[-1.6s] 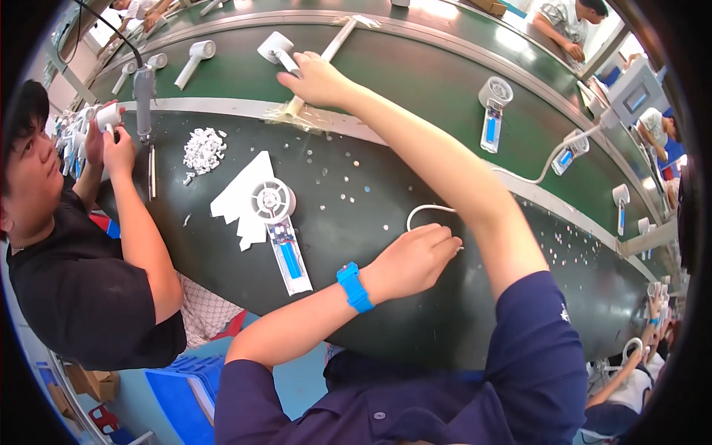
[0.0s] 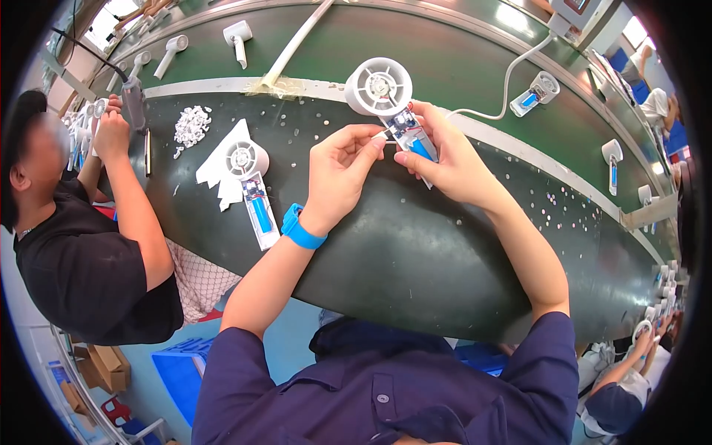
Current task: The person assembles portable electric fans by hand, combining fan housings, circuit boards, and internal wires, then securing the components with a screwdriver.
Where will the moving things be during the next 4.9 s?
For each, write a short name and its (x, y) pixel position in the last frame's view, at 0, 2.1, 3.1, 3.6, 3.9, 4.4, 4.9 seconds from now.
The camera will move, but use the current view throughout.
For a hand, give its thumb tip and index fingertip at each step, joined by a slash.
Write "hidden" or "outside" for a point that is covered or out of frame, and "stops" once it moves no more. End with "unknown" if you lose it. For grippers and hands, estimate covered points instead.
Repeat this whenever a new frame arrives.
white handheld fan with blue battery: (394, 113) (672, 236) (283, 30) (258, 28) stops
white handheld fan with blue battery: (534, 93) (534, 93) (534, 93) (534, 93) (458, 47) (389, 75) (380, 113)
white USB test cable: (462, 111) (447, 114) (400, 154) (429, 157) (454, 150) (426, 144) (460, 108)
left hand: (383, 140)/(385, 130) (402, 165)/(404, 160) (416, 191)/(423, 182) (415, 198)/(421, 191) (417, 192)/(419, 187) (391, 148)/(393, 143) (381, 136)/(385, 127)

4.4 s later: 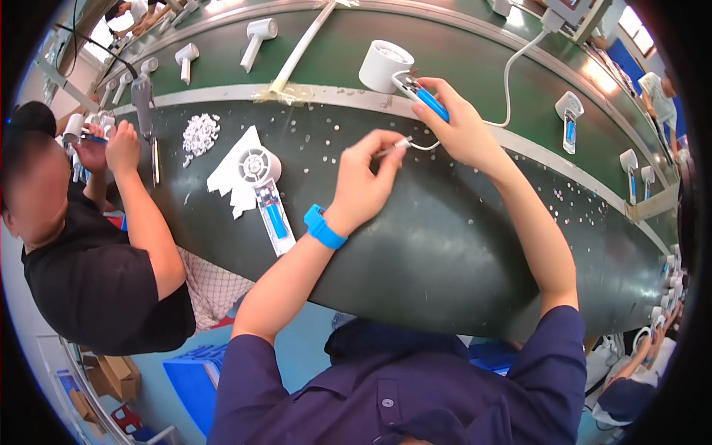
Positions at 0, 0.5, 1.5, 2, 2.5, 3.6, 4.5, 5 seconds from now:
white handheld fan with blue battery: (403, 81) (396, 120) (396, 130) (410, 134) (670, 194) (314, 116) (243, 51) (243, 51)
white handheld fan with blue battery: (568, 119) (568, 119) (568, 119) (568, 119) (568, 119) (568, 119) (484, 60) (436, 74)
white USB test cable: (434, 146) (466, 109) (468, 111) (476, 113) (453, 119) (479, 116) (470, 142) (471, 156)
left hand: (400, 151)/(402, 145) (391, 139)/(394, 130) (395, 147)/(400, 134) (406, 154)/(411, 145) (413, 162)/(415, 160) (418, 177)/(421, 169) (424, 184)/(430, 178) (412, 162)/(417, 153)
right hand: (419, 106)/(421, 85) (411, 147)/(412, 107) (412, 159)/(426, 115) (418, 160)/(419, 135) unknown

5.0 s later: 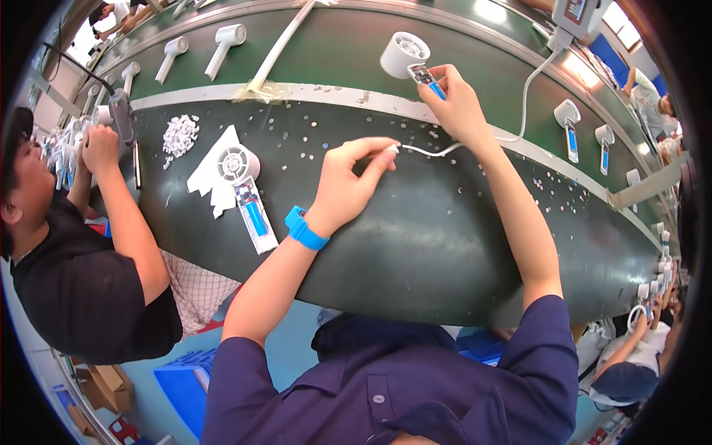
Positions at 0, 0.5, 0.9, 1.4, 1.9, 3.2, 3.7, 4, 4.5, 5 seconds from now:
white handheld fan with blue battery: (416, 69) (380, 109) (385, 115) (390, 121) hidden (238, 117) (107, 119) (107, 119) (107, 119) hidden
white handheld fan with blue battery: hidden hidden hidden hidden hidden (214, 148) (237, 129) (254, 110) (368, 114) (365, 103)
white USB test cable: (452, 148) (460, 110) (452, 102) (455, 105) (444, 114) (436, 111) (437, 106) (437, 107) (443, 170) (463, 128)
left hand: (391, 155)/(397, 146) (372, 135)/(378, 128) (374, 140)/(379, 130) (384, 143)/(388, 134) (396, 153)/(400, 151) (403, 180)/(411, 166) (398, 172)/(404, 163) (404, 166)/(407, 156) (431, 210)/(431, 205) (423, 205)/(424, 202)
right hand: (423, 90)/(437, 81) (388, 137)/(394, 112) (390, 147)/(396, 100) (392, 150)/(394, 121) unknown

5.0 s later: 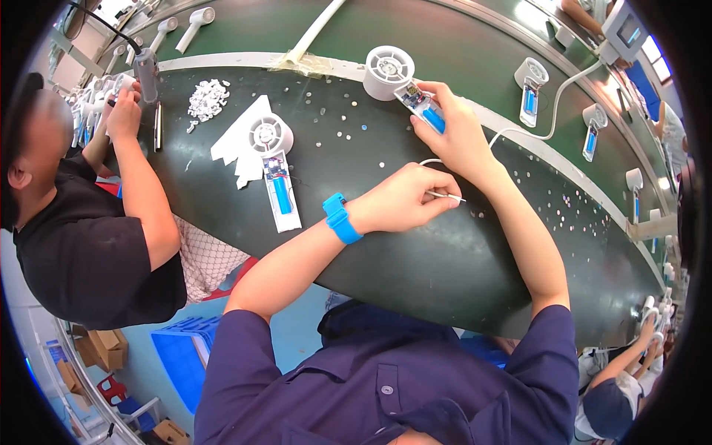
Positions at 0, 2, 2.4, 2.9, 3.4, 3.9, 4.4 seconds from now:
white handheld fan with blue battery: (407, 91) (682, 195) hidden (520, 96) (333, 22) (217, 21) (217, 21)
white handheld fan with blue battery: (530, 88) (530, 88) (530, 88) (530, 88) (530, 88) (530, 88) (438, 40)
white USB test cable: (503, 131) (474, 107) (483, 109) (476, 110) (438, 145) (447, 148) (475, 144)
left hand: (454, 203)/(454, 200) (425, 139)/(427, 141) (431, 139)/(432, 143) (435, 148)/(436, 147) (442, 184)/(444, 176) (443, 191)/(445, 183) (441, 165)/(440, 160)
right hand: (416, 120)/(423, 87) (672, 201)/(683, 220) unknown

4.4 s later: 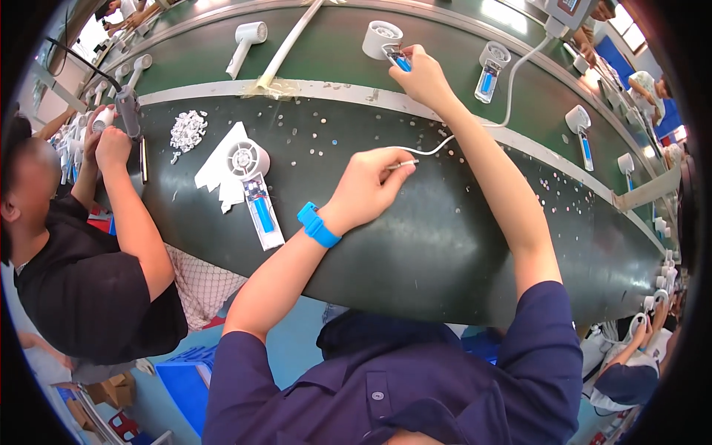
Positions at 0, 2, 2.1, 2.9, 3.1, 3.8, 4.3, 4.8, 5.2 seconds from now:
white handheld fan with blue battery: (390, 49) (668, 313) (664, 323) (666, 160) (661, 160) (290, 12) (232, 30) stops
white handheld fan with blue battery: (491, 69) (491, 69) (491, 69) (491, 69) (491, 69) (491, 69) (491, 69) (376, 34) (377, 68)
white USB test cable: (443, 144) (437, 114) (437, 108) (444, 108) (443, 104) (403, 146) (399, 151) (438, 153) (459, 105)
left hand: (412, 169)/(411, 164) (393, 143)/(394, 141) (394, 144)/(395, 142) (397, 150)/(399, 149) (397, 147)/(398, 149) (412, 179)/(413, 172) (413, 192)/(414, 186) (411, 175)/(410, 169) (370, 135)/(376, 131)

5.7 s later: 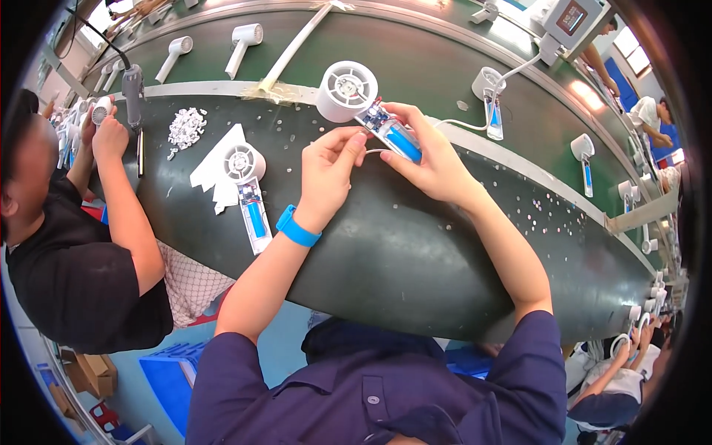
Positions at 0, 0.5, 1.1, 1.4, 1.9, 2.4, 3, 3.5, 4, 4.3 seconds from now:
white handheld fan with blue battery: (367, 111) (375, 105) (390, 124) (422, 133) (679, 263) (630, 375) (646, 362) (427, 206) (306, 62) (275, 40)
white USB test cable: (454, 122) (452, 120) (466, 129) (476, 131) (450, 127) (441, 125) (444, 127) (460, 133) (394, 156) (382, 153)
left hand: (362, 139)/(370, 136) (359, 137)/(363, 137) (363, 151)/(366, 153) (382, 164)/(382, 164) (387, 170)/(388, 167) (381, 172)/(378, 162) (387, 175)/(386, 164) (397, 203)/(400, 180) (400, 186)/(399, 174) (403, 183)/(406, 169)
right hand: (386, 155)/(384, 108) (387, 153)/(388, 104) (382, 170)/(389, 125) (402, 171)/(402, 142) unknown

